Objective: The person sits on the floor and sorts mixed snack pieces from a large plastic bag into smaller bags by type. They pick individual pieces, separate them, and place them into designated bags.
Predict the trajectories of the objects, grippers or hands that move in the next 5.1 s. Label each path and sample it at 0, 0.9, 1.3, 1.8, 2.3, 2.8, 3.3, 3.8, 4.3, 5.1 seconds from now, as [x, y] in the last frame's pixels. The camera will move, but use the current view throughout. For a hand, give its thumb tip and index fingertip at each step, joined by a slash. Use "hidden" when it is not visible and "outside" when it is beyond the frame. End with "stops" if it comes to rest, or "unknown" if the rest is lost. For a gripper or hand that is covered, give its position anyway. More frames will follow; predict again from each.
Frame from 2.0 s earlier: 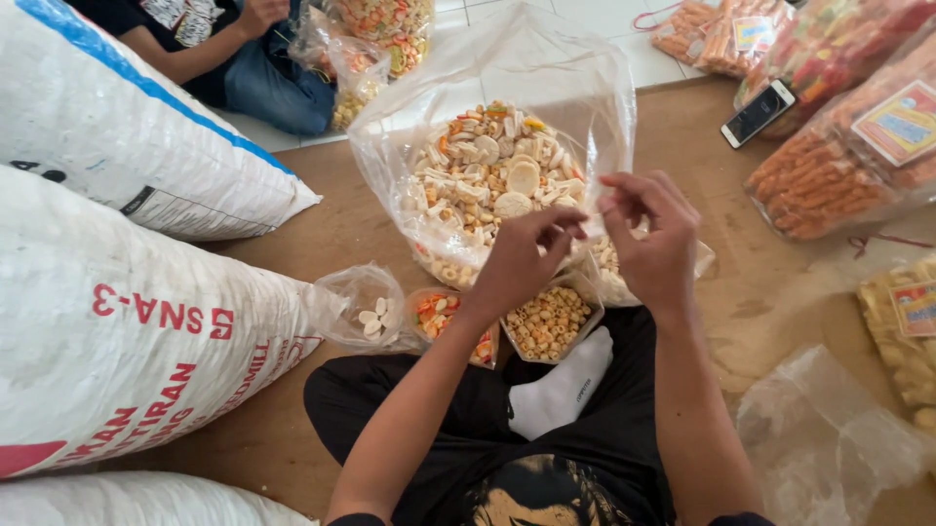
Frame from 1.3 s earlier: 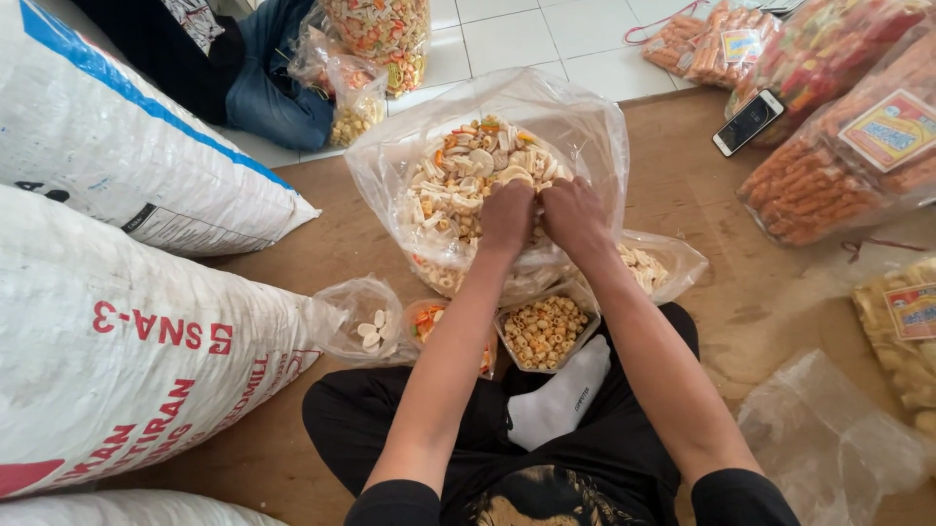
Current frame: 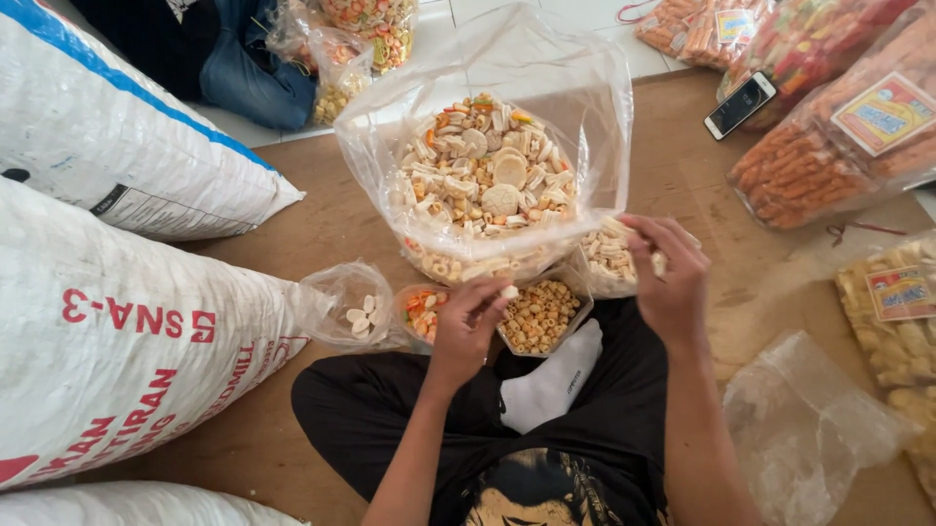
left hand: [508, 300]/[511, 282] [634, 282]/[640, 259] [598, 266]/[607, 254] [526, 173]/[528, 171] [525, 181]/[532, 173] [528, 189]/[532, 178] [539, 184]/[535, 172] [544, 192]/[544, 186] [528, 196]/[533, 192] [534, 235]/[539, 217]
right hand: [629, 232]/[621, 219] [651, 273]/[653, 256] [626, 204]/[627, 186] [544, 177]/[544, 181] [542, 178]/[542, 180] [539, 178]/[536, 178] [538, 168]/[532, 164] [542, 186]/[534, 182] [540, 204]/[538, 196] [552, 194]/[550, 183]

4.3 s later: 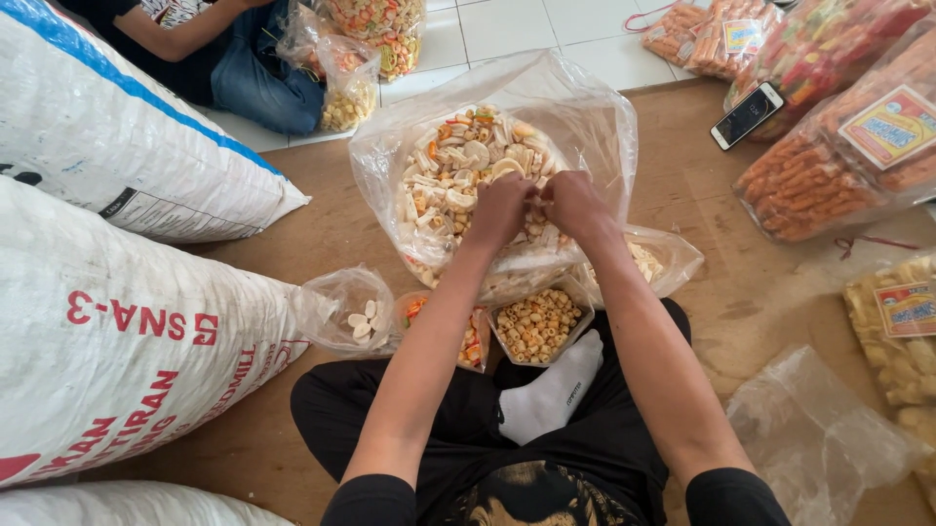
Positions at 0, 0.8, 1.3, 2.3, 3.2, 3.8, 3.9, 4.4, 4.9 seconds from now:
white ridged snack stick: hidden [536, 204] [626, 286] hidden hidden hidden hidden hidden hidden
left hand: [530, 207]/[534, 203] [530, 249]/[536, 231] [579, 331]/[582, 317] [645, 272]/[656, 257] [528, 163]/[530, 154] [530, 156]/[526, 148] [531, 155]/[525, 145] [519, 141]/[510, 130] [608, 306]/[619, 283]
right hand: [541, 215]/[540, 207] [550, 207]/[549, 197] [638, 290]/[636, 280] [671, 225]/[671, 210] [550, 159]/[549, 159] [540, 158]/[541, 151] [544, 152]/[543, 148] [563, 149]/[562, 136] [648, 281]/[653, 269]

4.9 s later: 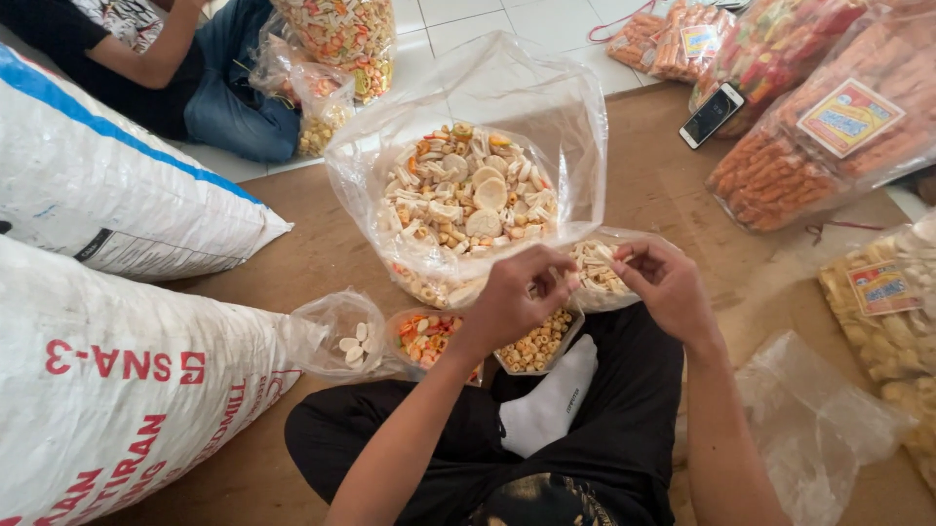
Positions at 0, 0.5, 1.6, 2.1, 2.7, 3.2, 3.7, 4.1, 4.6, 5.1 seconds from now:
white ridged snack stick: [607, 259] [646, 292] hidden hidden hidden hidden hidden hidden hidden hidden
left hand: [572, 290]/[580, 267] [618, 296]/[618, 284] [529, 178]/[529, 171] [518, 174]/[520, 171] [480, 177]/[483, 173] [470, 183]/[472, 182] [474, 179]/[475, 180] [474, 184]/[476, 183] [473, 183]/[474, 183] [476, 180]/[477, 173]
right hand: [611, 265]/[614, 254] [638, 291]/[638, 284] [527, 164]/[528, 155] [541, 175]/[540, 181] [529, 183]/[543, 178] [527, 163]/[536, 161] [530, 170]/[526, 164] [538, 171]/[532, 172] [540, 177]/[540, 176] [517, 163]/[518, 154]

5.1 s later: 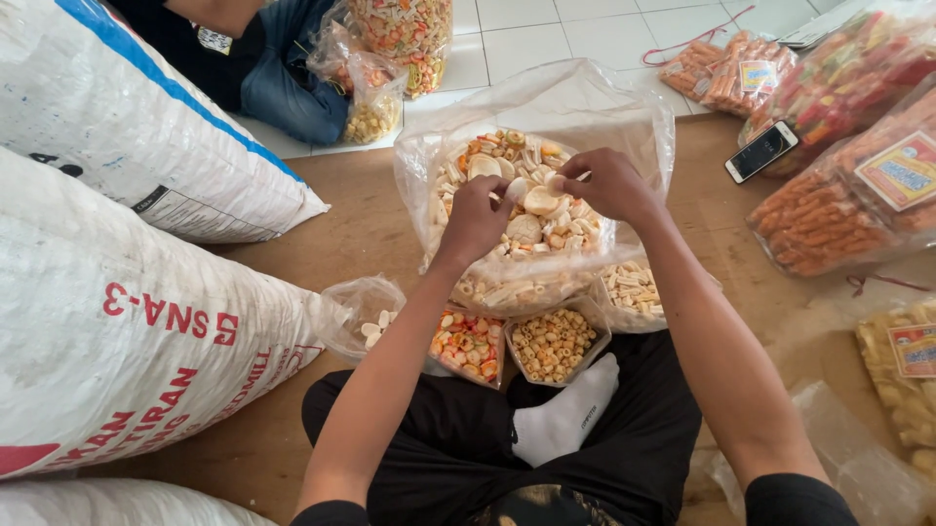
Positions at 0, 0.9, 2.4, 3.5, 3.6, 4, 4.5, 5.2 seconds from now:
small round white cracker: [515, 190] [448, 362] [350, 344] hidden hidden hidden hidden hidden
small round white cracker: [557, 183] [468, 360] [372, 328] hidden hidden hidden hidden hidden
yellow ring snack: hidden hidden hidden hidden hidden hidden [634, 253] [562, 356]
left hand: [515, 199]/[516, 191] [446, 372]/[447, 359] [350, 343]/[344, 331] [487, 226]/[492, 229] [489, 228]/[490, 230] [487, 219]/[490, 220] [560, 248]/[557, 230] [545, 396]/[547, 383]
right hand: [558, 186]/[560, 177] [468, 358]/[463, 347] [373, 329]/[373, 317] [504, 231]/[503, 223] [500, 242]/[503, 233] [516, 238]/[515, 223] [626, 269]/[633, 237] [553, 361]/[553, 352]

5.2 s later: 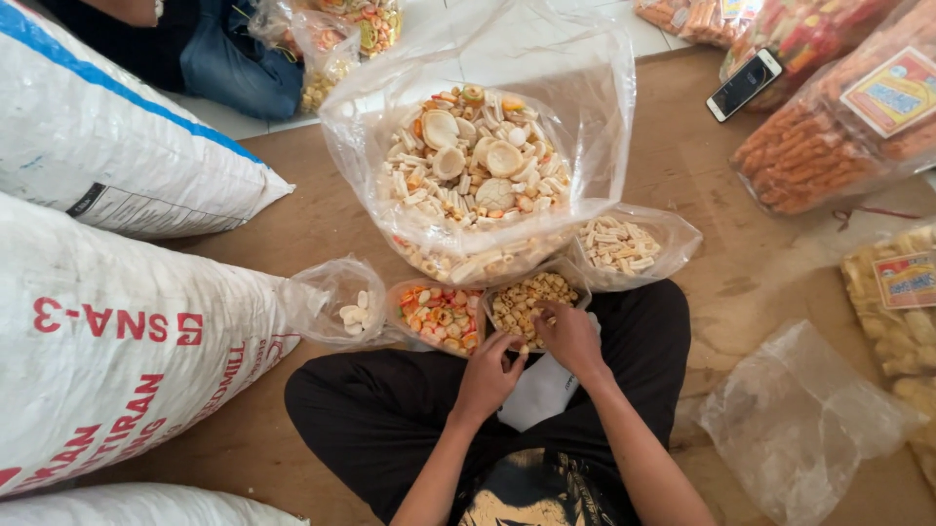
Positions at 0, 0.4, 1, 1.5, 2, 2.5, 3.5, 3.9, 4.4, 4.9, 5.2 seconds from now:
white ridged snack stick: hidden hidden hidden hidden hidden [559, 288] [658, 267] hidden hidden hidden hidden
left hand: [525, 355]/[527, 343] [521, 331]/[520, 309] [433, 183]/[443, 181] [442, 174]/[443, 176] [438, 193]/[437, 183] [491, 304]/[475, 294] [616, 266]/[628, 258] [615, 265]/[631, 238] [479, 155]/[483, 146] [431, 163]/[430, 160] [420, 151]/[424, 148]
right hand: [533, 320]/[532, 311] [557, 315]/[559, 299] [461, 190]/[457, 187] [471, 180]/[469, 173] [514, 194]/[515, 178] [556, 300]/[560, 282] [648, 265]/[656, 253] [651, 272]/[658, 254] [506, 176]/[498, 158] [449, 153]/[445, 150] [444, 161]/[448, 155]

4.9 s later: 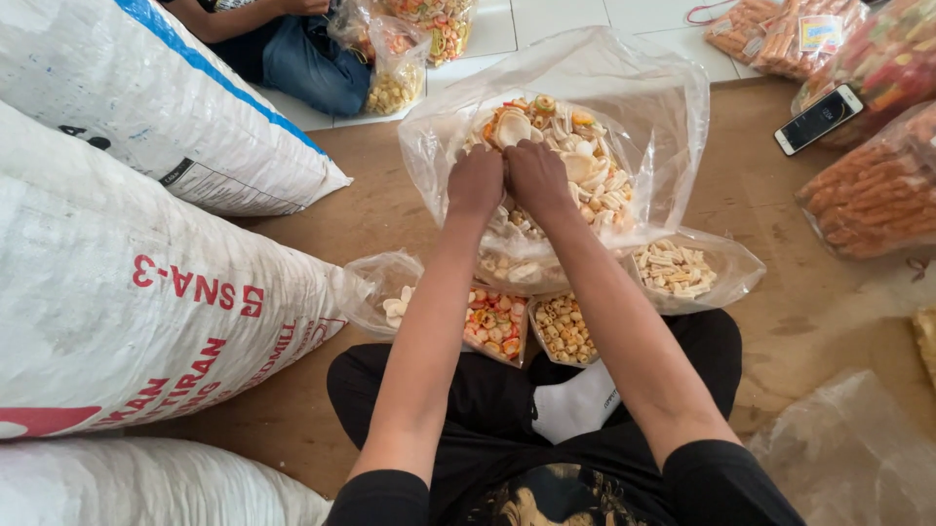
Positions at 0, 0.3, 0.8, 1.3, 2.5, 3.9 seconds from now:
white ridged snack stick: hidden hidden hidden [593, 199] [543, 449] [532, 440]
short white snack piece: hidden hidden hidden hidden [546, 384] [505, 419]
left hand: [493, 179]/[493, 176] [486, 167]/[490, 165] [499, 164]/[506, 139] [554, 179]/[553, 146] [566, 388]/[552, 380] [522, 424]/[511, 411]
right hand: [512, 171]/[508, 167] [506, 179]/[510, 173] [536, 162]/[538, 153] [595, 188]/[604, 177] [623, 362]/[622, 353] [534, 448]/[533, 437]

